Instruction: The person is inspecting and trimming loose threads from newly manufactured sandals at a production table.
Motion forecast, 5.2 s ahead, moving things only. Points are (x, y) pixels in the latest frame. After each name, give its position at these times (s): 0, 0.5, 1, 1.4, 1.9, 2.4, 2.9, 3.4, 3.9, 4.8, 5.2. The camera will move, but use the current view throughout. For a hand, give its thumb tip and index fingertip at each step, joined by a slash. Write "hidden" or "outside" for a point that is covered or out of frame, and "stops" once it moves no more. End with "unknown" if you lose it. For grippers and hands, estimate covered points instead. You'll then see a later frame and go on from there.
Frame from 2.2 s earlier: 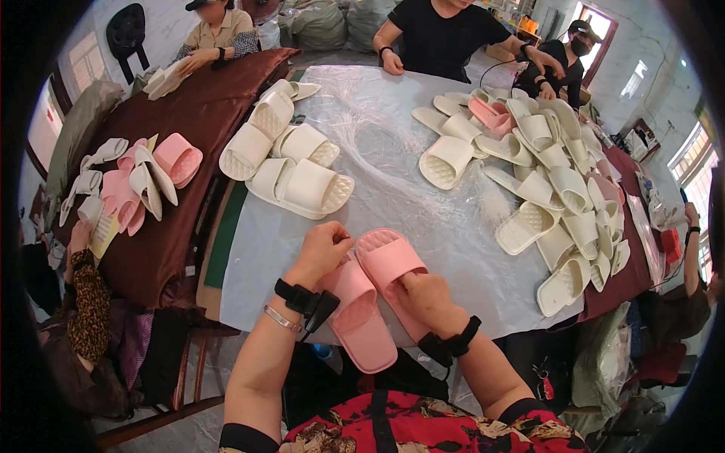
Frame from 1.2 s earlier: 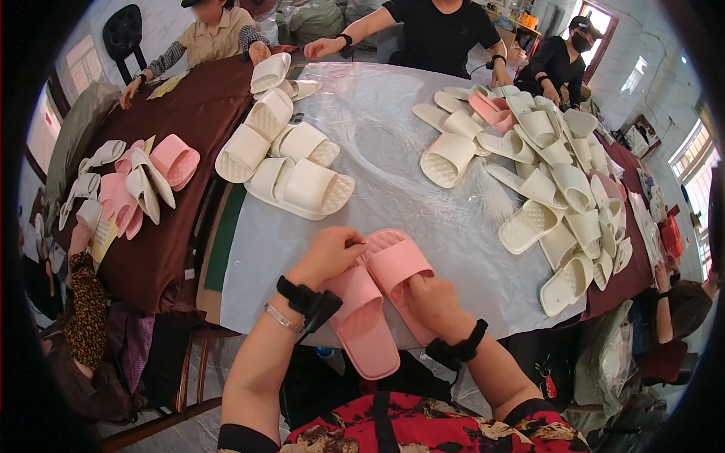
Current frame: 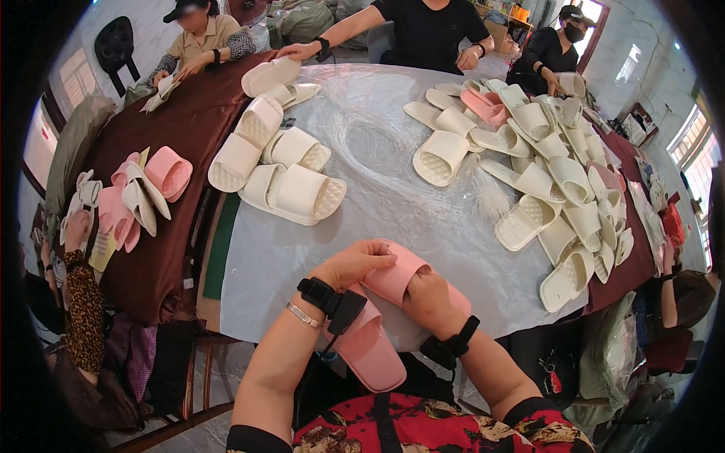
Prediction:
pink slide sandal: (365, 340) (365, 340) (365, 340) (365, 340) (365, 340) (365, 340) (365, 340) (365, 340) (365, 340) (365, 340) (446, 206)
pink slide sandal: (412, 283) (405, 284) (398, 269) (398, 269) (398, 269) (398, 269) (398, 269) (398, 269) (398, 269) (396, 280) (578, 144)
left hand: (394, 258)/(400, 257) (373, 247)/(373, 251) (340, 258)/(341, 260) (343, 272)/(345, 270) (347, 282)/(342, 279) (346, 283)/(342, 279) unknown
right hand: (405, 287)/(408, 286) (414, 288)/(422, 287) (365, 262)/(359, 249) (362, 274)/(356, 266) (366, 285)/(361, 278) (364, 288)/(356, 278) (365, 288)/(355, 278) (368, 289)/(357, 280) (369, 294)/(356, 284) (428, 307)/(441, 294) (590, 204)/(596, 215)

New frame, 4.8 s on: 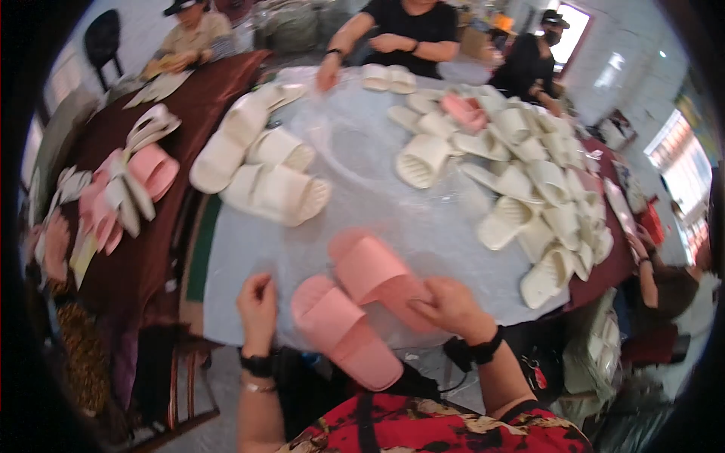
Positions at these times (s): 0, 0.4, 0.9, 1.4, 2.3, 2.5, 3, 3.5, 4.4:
pink slide sandal: (344, 332) (433, 203) (576, 167) hidden hidden hidden hidden hidden hidden
pink slide sandal: (383, 279) (559, 146) (601, 190) (601, 190) (601, 190) (601, 190) hidden hidden hidden
cream slide sandal: (252, 190) (252, 190) (252, 190) (252, 192) (306, 271) (314, 274) (292, 274) (259, 274) (331, 303)
cream slide sandal: (287, 195) (287, 195) (287, 195) (288, 197) (356, 298) (366, 299) (366, 296) (438, 310) (391, 293)
left hand: (269, 283)/(269, 279) (264, 282)/(263, 281) (274, 275)/(270, 269) (292, 204)/(268, 199) (297, 283)/(292, 270) (284, 281)/(294, 272) (325, 305)/(330, 289) (265, 298)/(267, 283) (326, 315)/(309, 286)
right hand: (414, 306)/(426, 293) (571, 202)/(576, 213) (496, 229)/(499, 225) (412, 290)/(417, 285) (413, 319)/(416, 306) (419, 322)/(420, 308) (430, 316)/(431, 301) (475, 256)/(471, 246) (416, 303)/(423, 275)

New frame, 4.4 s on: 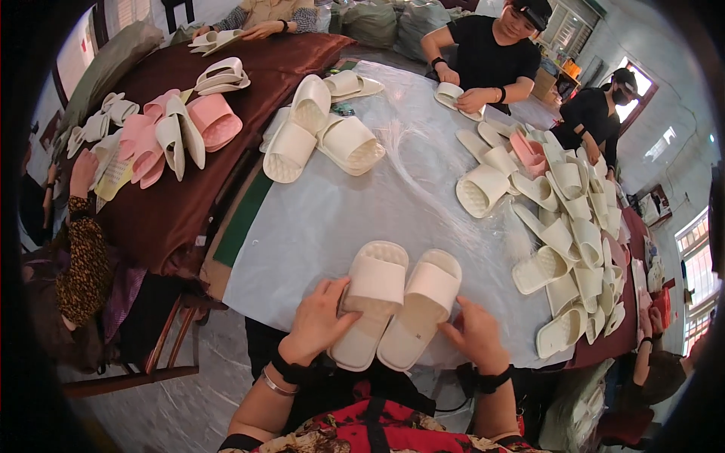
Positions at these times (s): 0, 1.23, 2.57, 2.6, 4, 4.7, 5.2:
cream slide sandal: (370, 304) (351, 293) (361, 304) (361, 304) (367, 301) (377, 304) (374, 297)
cream slide sandal: (420, 308) (398, 288) (420, 283) stops
left hand: (355, 313)/(347, 280) (337, 294)/(327, 269) (358, 267)/(349, 260) (358, 267)/(350, 263) (353, 271)/(356, 263) (356, 286)/(356, 272) (347, 271)/(346, 255)
right hand: (442, 324)/(457, 299) (431, 282)/(435, 278) (364, 316)/(359, 304) (363, 317)/(358, 305) (361, 312)/(359, 298) (467, 305)/(460, 294) (435, 374)/(421, 364)

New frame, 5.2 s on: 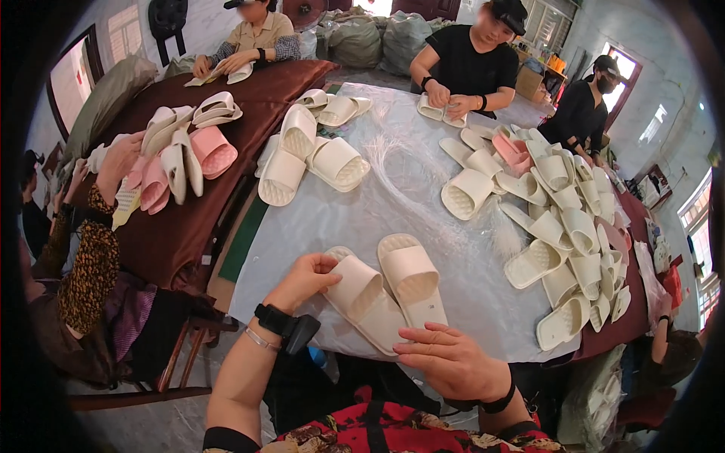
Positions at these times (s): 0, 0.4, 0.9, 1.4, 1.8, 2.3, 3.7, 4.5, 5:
cream slide sandal: (365, 299) (368, 306) (370, 301) (387, 335) stops
cream slide sandal: (413, 287) (413, 287) (413, 287) (413, 287) (413, 287) (427, 286) (416, 284) (427, 279) (427, 279)
left hand: (341, 279)/(340, 265) (341, 288)/(343, 271) (336, 273)/(336, 267) (361, 234)/(356, 228) (399, 235)/(397, 234) (418, 256)/(409, 262) (396, 248)/(393, 253) (384, 263)/(379, 256) (373, 261)/(374, 254)
right hand: (426, 367)/(408, 356) (430, 341)/(418, 326) (457, 348)/(457, 339) (446, 308)/(449, 302) (442, 303)/(448, 308) (424, 288)/(431, 293) (414, 285)/(417, 286) (394, 274)/(395, 266) (398, 275)/(399, 269)

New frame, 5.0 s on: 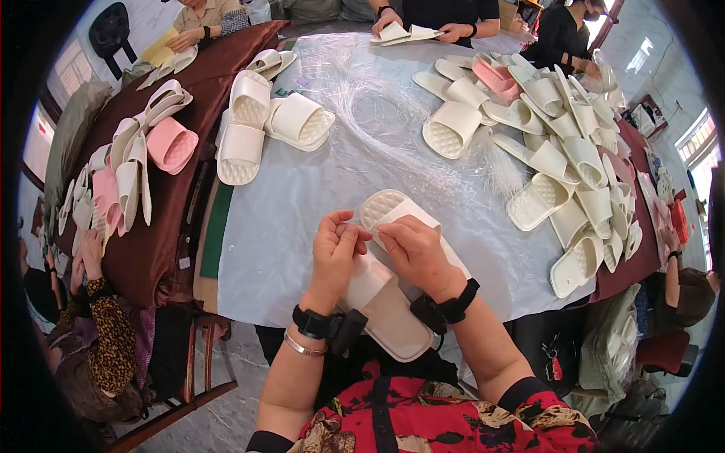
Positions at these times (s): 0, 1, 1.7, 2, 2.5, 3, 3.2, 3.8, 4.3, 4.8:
left hand: (353, 225)/(354, 216) (364, 233)/(368, 233) (371, 240)/(376, 231) (374, 240)/(378, 233) (371, 241)/(376, 237) (373, 241)/(377, 240) (378, 246)/(380, 243) (362, 244)/(367, 242) (288, 242)/(294, 237) (397, 337)/(394, 320)

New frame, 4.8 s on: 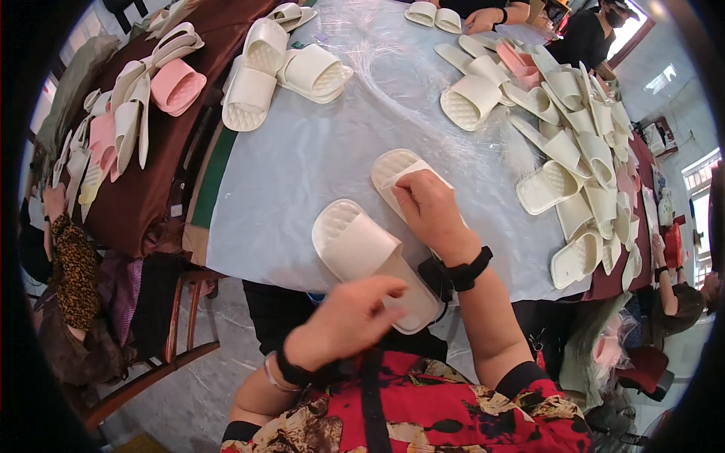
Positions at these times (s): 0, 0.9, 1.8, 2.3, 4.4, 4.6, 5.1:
cream slide sandal: (374, 263) (374, 263) (374, 263) (361, 257) (394, 247) (390, 244) (378, 248)
left hand: (396, 305)/(394, 286) (391, 291)/(395, 275) (369, 202)/(362, 189) (340, 240)/(327, 213) (369, 226)/(362, 227) (363, 223)/(357, 224) (346, 224)/(335, 222)
right hand: (398, 192)/(401, 189) (400, 193)/(401, 192) (401, 203)/(403, 199) (407, 210)/(409, 206) (469, 186)/(465, 171) (443, 204)/(439, 189) (442, 184)/(434, 169)

